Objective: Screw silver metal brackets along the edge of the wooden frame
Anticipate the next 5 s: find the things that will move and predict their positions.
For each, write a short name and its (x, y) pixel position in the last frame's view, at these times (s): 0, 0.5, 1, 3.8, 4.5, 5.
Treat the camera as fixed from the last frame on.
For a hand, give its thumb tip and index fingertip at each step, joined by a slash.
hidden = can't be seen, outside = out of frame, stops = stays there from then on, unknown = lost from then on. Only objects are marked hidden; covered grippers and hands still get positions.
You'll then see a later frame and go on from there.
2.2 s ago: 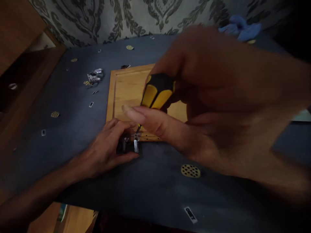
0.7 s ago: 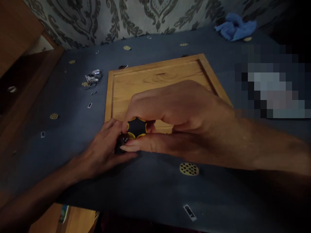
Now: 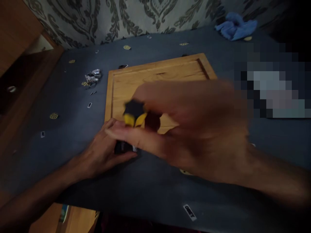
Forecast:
yellow and black screwdriver: (135, 116) (142, 107) (137, 112) hidden (156, 107) (148, 115)
left hand: (135, 147)/(133, 137) (135, 148)/(134, 133) (137, 148)/(132, 135) (135, 149)/(137, 130) (115, 125)/(110, 105) (115, 117)/(108, 99)
right hand: (102, 112)/(139, 128) (115, 113)/(147, 118) (114, 117)/(143, 126) unknown

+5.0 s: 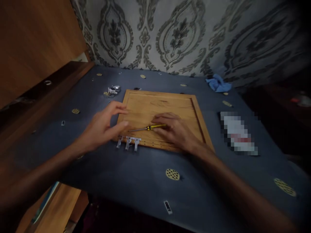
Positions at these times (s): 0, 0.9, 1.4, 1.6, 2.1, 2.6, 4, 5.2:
silver metal bracket: hidden hidden hidden hidden (109, 96) hidden (150, 141) (146, 145)
left hand: (130, 123)/(128, 110) (107, 93)/(104, 89) (110, 95)/(108, 91) (110, 96)/(108, 92) (109, 99)/(108, 94) unknown
right hand: (150, 128)/(151, 122) (196, 140)/(189, 133) (196, 142)/(192, 137) (195, 143)/(191, 138) (194, 145)/(190, 141) (193, 146)/(190, 141) (156, 144)/(153, 143) (142, 155)/(144, 162)

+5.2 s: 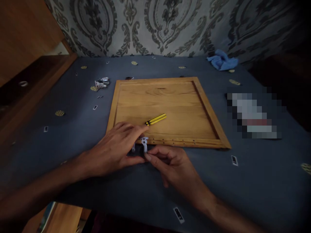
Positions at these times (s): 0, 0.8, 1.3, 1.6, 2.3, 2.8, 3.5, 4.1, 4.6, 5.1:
left hand: (144, 156)/(149, 132) (140, 153)/(147, 127) (141, 154)/(149, 127) (141, 155)/(148, 128) (143, 156)/(147, 122) (142, 153)/(149, 127) (141, 154)/(148, 125) (103, 95)/(101, 91) (56, 73)/(55, 72) (70, 87)/(66, 86)
right hand: (141, 157)/(145, 164) (151, 150)/(145, 155) (154, 150)/(142, 145) (154, 151)/(144, 149) (155, 151)/(145, 150) (153, 152)/(144, 150) (158, 151)/(145, 146) (155, 149)/(143, 147) (156, 146)/(142, 146) (158, 145)/(139, 145)

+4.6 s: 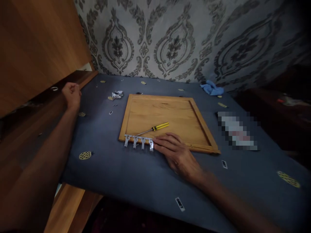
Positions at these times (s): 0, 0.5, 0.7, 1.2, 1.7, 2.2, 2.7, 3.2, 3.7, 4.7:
left hand: (86, 83)/(84, 82) (90, 95)/(87, 93) (92, 97)/(88, 95) unknown
right hand: (161, 149)/(150, 148) (163, 148)/(147, 146) (162, 148)/(148, 146) (163, 148)/(147, 146) (163, 148)/(148, 146) (163, 152)/(149, 144) (163, 152)/(152, 148) (164, 154)/(152, 147) (163, 156)/(152, 149) (161, 157)/(150, 145)

